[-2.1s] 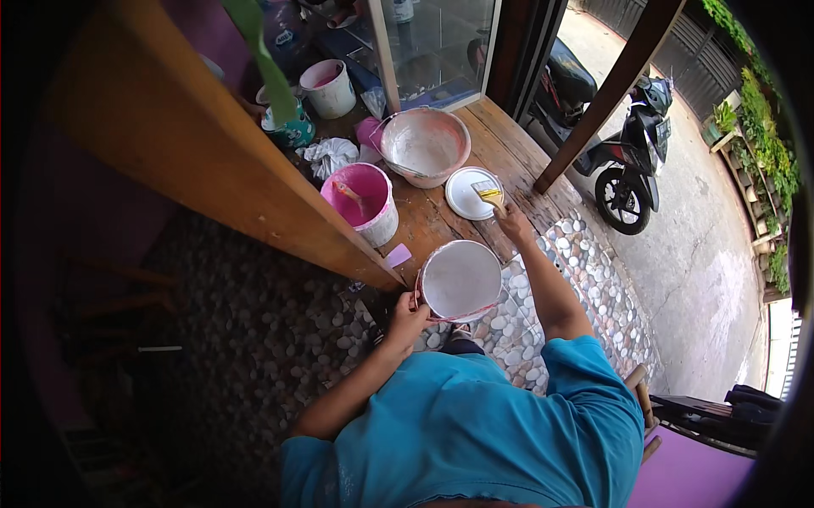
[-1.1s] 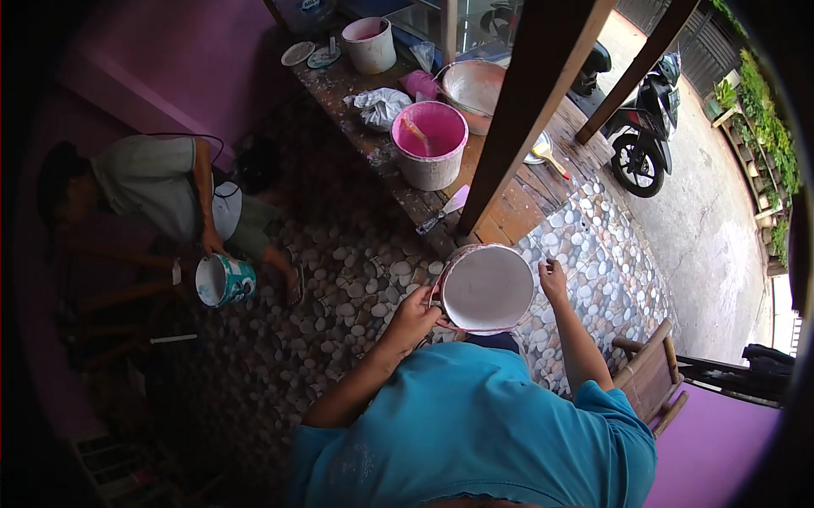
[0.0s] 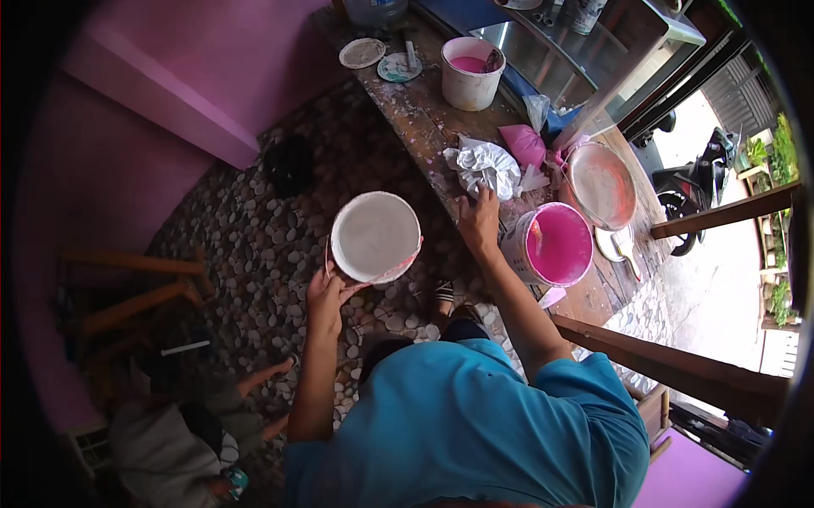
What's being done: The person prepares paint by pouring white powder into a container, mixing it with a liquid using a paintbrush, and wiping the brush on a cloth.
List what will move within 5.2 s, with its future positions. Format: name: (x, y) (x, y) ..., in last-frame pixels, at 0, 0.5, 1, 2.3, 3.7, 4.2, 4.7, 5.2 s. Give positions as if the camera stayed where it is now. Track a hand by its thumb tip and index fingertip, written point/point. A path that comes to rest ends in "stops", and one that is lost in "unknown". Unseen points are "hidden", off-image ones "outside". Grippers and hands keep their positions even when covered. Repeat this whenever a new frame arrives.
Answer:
red bucket of white paint: (375, 237) (386, 145) (397, 108) (410, 104) (398, 91) stops
white plastic bag: (486, 168) (483, 164) (490, 169) (494, 166) (449, 85) (454, 105) stops
left hand: (339, 277)/(338, 260) (346, 164)/(349, 160) (358, 121)/(366, 116) (378, 111)/(376, 106) (448, 118)/(465, 91) (451, 108)/(468, 103) (451, 106)/(464, 99) (448, 111)/(453, 113)
right hand: (466, 200)/(479, 184) (486, 171)/(490, 148) (500, 168)/(511, 169) (508, 162)/(513, 159) (446, 35)/(443, 50) (453, 49)/(451, 68) (452, 96)/(467, 87) (458, 99)/(460, 95)

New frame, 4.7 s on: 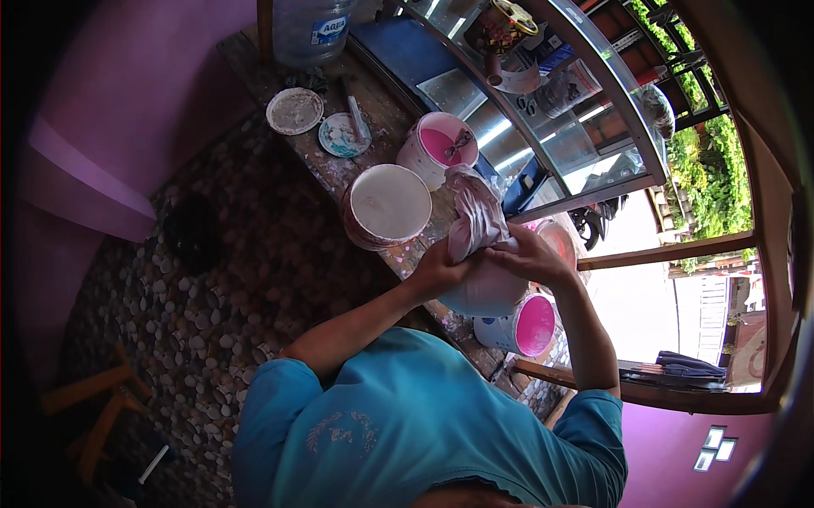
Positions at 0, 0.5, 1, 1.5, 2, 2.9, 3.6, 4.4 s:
white plastic bag: (482, 250) (477, 250) (476, 248) (472, 250) (464, 244) (464, 245) (453, 244) (450, 245)
left hand: (481, 259)/(483, 241) (470, 258)/(466, 250) (473, 264)/(465, 252) (483, 268)/(468, 250) (474, 233)/(478, 240) (483, 262)/(470, 238) (477, 235)/(466, 239) (465, 233)/(461, 241)
right hand: (489, 256)/(486, 226) (487, 250)/(479, 237) (468, 260)/(472, 247) (473, 255)/(468, 246) (466, 255)/(472, 232) (469, 262)/(468, 249) (456, 260)/(451, 240) (461, 227)/(477, 221)

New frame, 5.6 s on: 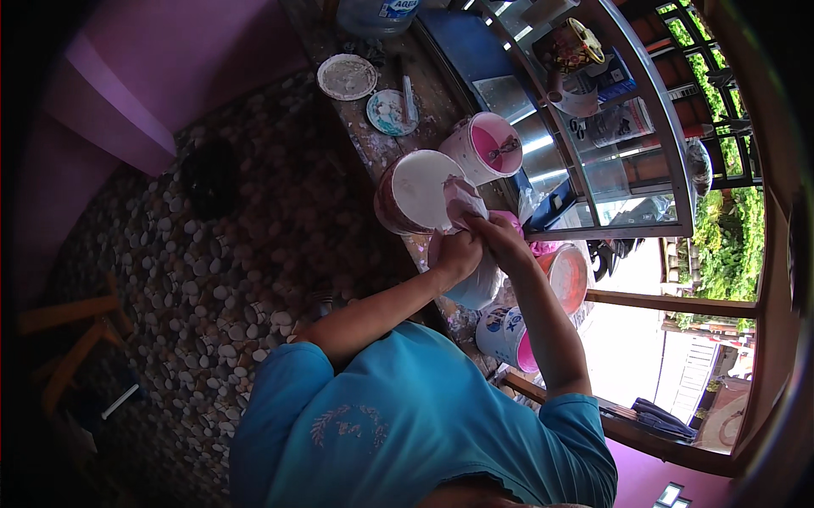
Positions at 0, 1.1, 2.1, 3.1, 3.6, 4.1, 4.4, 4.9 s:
right hand: (470, 217)/(462, 219) (467, 219)/(462, 215) (473, 225)/(460, 239) (455, 228)/(452, 223) (452, 227)/(453, 223) (453, 233)/(454, 228) (456, 231)/(456, 227) (455, 216)/(450, 219)

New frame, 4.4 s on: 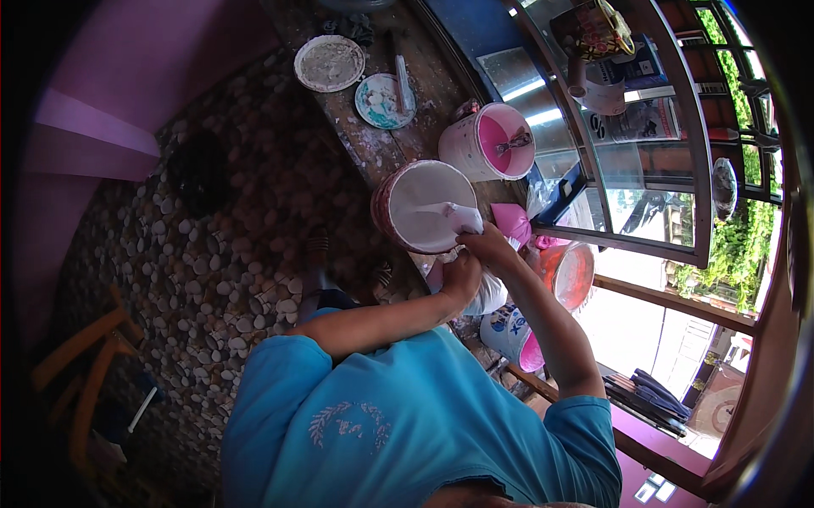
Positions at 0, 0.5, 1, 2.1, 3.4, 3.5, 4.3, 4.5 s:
right hand: (460, 240)/(460, 232) (459, 234)/(453, 234) (462, 225)/(454, 225) (462, 223)/(453, 225) (465, 221)/(460, 220) (464, 221)/(460, 221) (454, 229)/(457, 225) (462, 226)/(456, 224)

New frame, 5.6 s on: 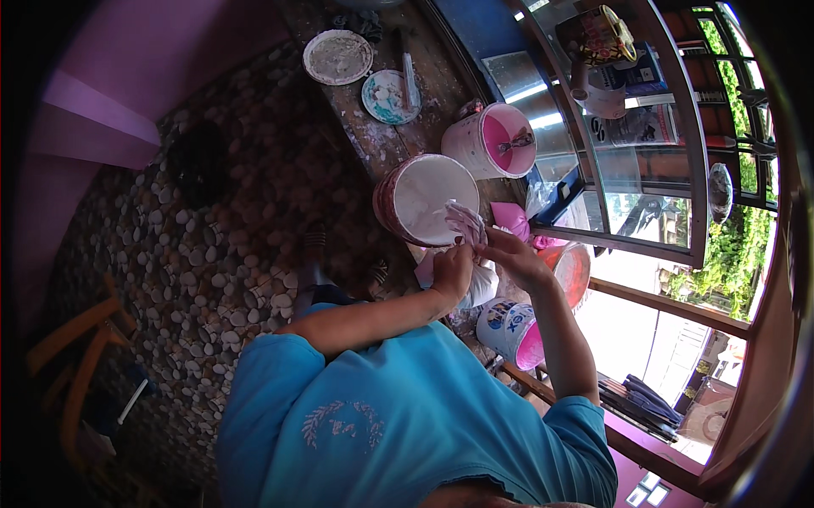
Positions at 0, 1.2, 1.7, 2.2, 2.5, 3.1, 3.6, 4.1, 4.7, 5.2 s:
right hand: (480, 248)/(470, 236) (473, 240)/(464, 230) (459, 238)/(455, 235) (458, 225)/(466, 230) (460, 222)/(464, 230) (456, 222)/(463, 223) (458, 218)/(460, 227) (482, 239)/(469, 243) (470, 238)/(467, 246) (457, 245)/(465, 251)

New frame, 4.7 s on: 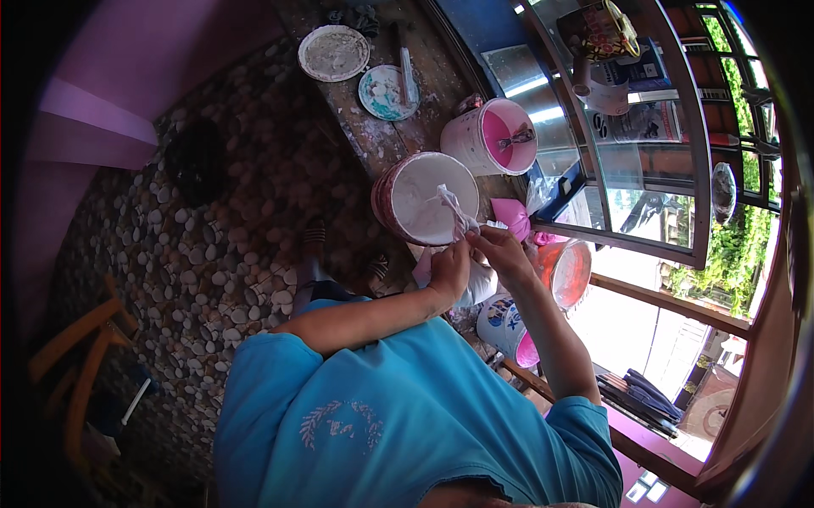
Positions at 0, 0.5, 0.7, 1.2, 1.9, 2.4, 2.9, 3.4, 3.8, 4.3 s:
right hand: (469, 237)/(466, 244) (456, 245)/(464, 249) (454, 246)/(466, 247) (455, 229)/(464, 238) (455, 218)/(463, 229) (473, 237)/(460, 233) (463, 237)/(459, 237) (446, 232)/(447, 240) (450, 224)/(449, 235) (452, 220)/(451, 235)

